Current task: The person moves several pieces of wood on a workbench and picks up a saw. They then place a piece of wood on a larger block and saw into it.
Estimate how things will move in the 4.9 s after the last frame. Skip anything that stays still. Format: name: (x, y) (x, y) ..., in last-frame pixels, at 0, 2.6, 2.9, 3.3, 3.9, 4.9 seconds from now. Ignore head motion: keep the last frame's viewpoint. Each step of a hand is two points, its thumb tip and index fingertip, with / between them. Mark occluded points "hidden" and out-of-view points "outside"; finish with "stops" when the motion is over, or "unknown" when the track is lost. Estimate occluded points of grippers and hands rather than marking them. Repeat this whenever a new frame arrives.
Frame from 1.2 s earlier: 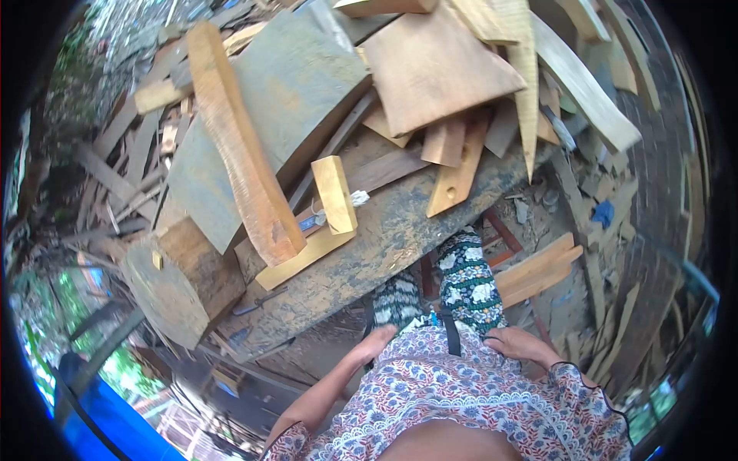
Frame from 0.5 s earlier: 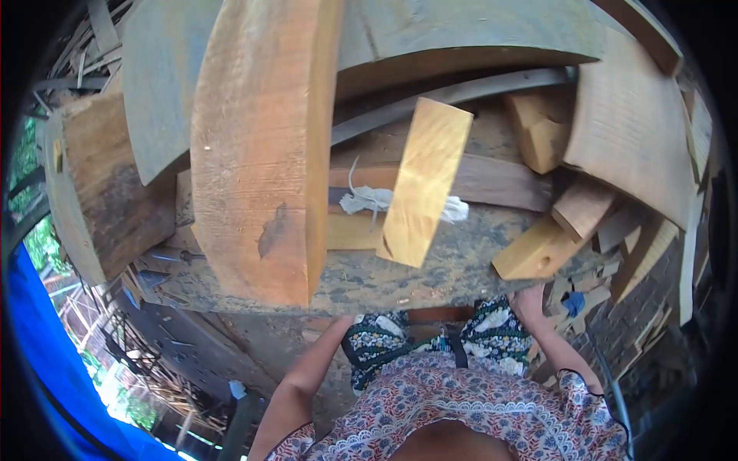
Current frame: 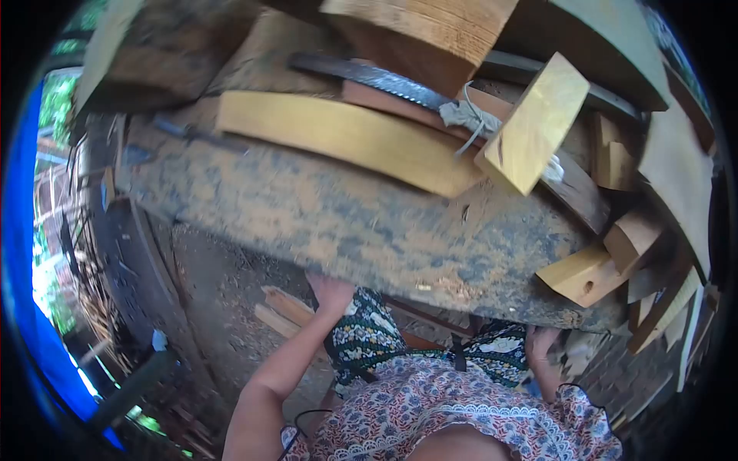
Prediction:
hand saw with cloth-wrapped handle: (421, 98) (513, 267) (504, 255) (522, 249) (529, 263) (529, 260)
wood block with two drilled holes: (586, 277) (586, 277) (586, 277) (586, 277) (592, 303) (193, 180)
right hand: (527, 324)/(539, 314) (523, 379)/(529, 377) (520, 355)/(521, 354) (531, 352)/(529, 348) (531, 356)/(529, 353) (526, 351)/(525, 346)

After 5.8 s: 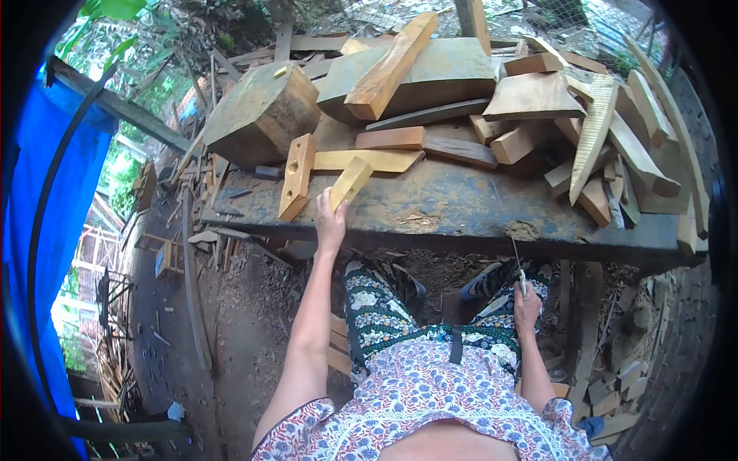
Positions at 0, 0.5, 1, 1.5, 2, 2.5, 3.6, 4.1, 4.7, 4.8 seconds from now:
short yellow wood block: (349, 183) (325, 195) stops
reddish-brown wood block: (390, 138) (390, 138) (373, 142) (330, 157) (341, 149) (352, 143) stops
wide flared wooden board: (532, 97) (532, 97) (532, 97) (532, 97) (532, 97) (532, 97) (516, 52) (290, 142) (319, 158) (302, 161)
left hand: (346, 199)/(331, 186) (395, 161)/(381, 135) (414, 156)/(414, 134) (311, 189)/(307, 171) (352, 167)/(336, 145) (434, 141)/(414, 122) (459, 43)/(459, 48) (237, 184)/(249, 178) (307, 137)/(297, 128) (387, 98)/(381, 89)

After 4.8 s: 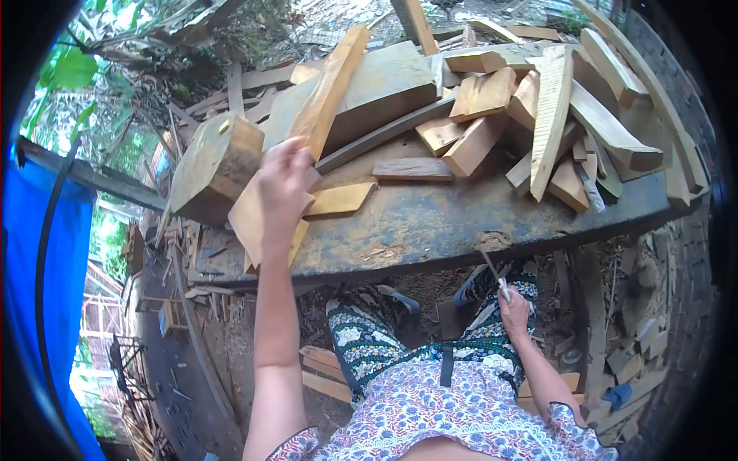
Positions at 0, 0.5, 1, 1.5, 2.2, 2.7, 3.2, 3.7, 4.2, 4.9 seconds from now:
hand saw with cloth-wrapped handle: (494, 271) (472, 270) (477, 269) (503, 268) (490, 269) (483, 249) (486, 241) (485, 241) (487, 245) (483, 239)
thin grey wood strip: (437, 73) (439, 67) (440, 64) (446, 70) (356, 214) (323, 180) (327, 112) (327, 148) (329, 256) (347, 201)
long orange wooden beam: (327, 92) (327, 92) (327, 92) (327, 92) (327, 92) (327, 92) (326, 85) (339, 111) (369, 185) (359, 194)
left hand: (303, 152)/(297, 141) (460, 71)/(456, 69) (444, 78)/(436, 72) (437, 90)/(425, 83) (343, 246)/(332, 226) (321, 219)/(296, 201) (318, 137)/(294, 119) (314, 192)/(290, 157) (315, 280)/(298, 246) (351, 216)/(326, 195)
right hand: (500, 293)/(505, 298) (506, 301)/(510, 298) (510, 302)/(514, 296) (509, 295)/(512, 298) (498, 303)/(500, 300) (498, 300)/(500, 300) (501, 300)/(503, 301) (502, 297)/(503, 296) (500, 299)/(502, 301) (500, 308)/(500, 306)

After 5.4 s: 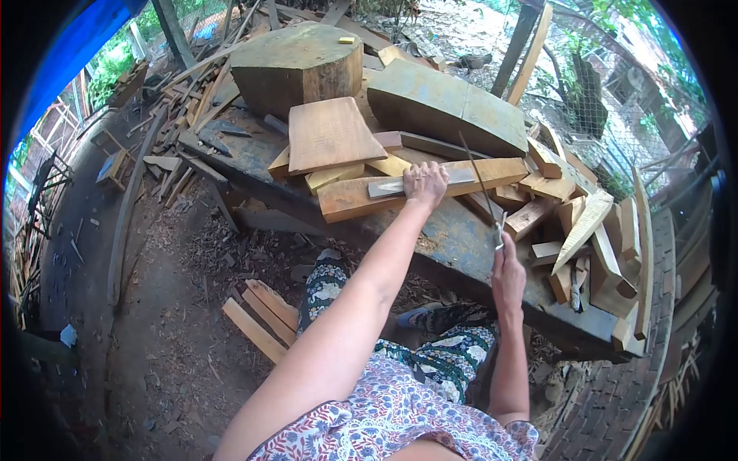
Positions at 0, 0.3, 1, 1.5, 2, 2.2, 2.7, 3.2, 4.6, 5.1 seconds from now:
hand saw with cloth-wrapped handle: (484, 194) (474, 185) (471, 176) (466, 172) (466, 171) (472, 190) (472, 190) (473, 192) (467, 168) (467, 169)
right hand: (498, 251)/(504, 235) (488, 232)/(492, 224) (484, 221)/(489, 218) (479, 219)/(484, 213) (479, 219)/(484, 218) (481, 239)/(486, 238) (482, 241)/(486, 241) (482, 244)/(487, 245) (477, 220)/(482, 220) (475, 221)/(481, 220)

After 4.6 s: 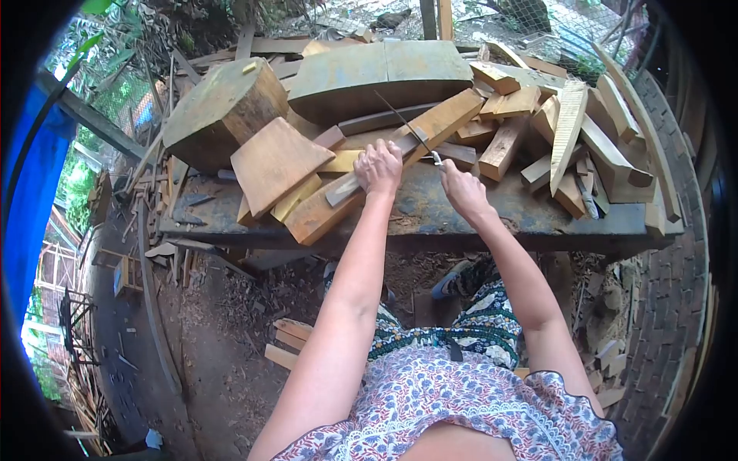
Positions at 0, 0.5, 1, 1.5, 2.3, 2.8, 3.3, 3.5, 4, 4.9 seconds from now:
hand saw with cloth-wrapped handle: (411, 129) (412, 130) (411, 129) (410, 127) (432, 155) (434, 156) (433, 155) (413, 130) (415, 133) (428, 148)
right hand: (446, 176)/(453, 173) (445, 178)/(451, 174) (445, 175)/(452, 172) (446, 175)/(452, 172) (461, 203)/(467, 199) (463, 204)/(468, 200) (461, 203)/(468, 202) (447, 179)/(453, 176) (452, 182)/(458, 180) (462, 198)/(469, 196)

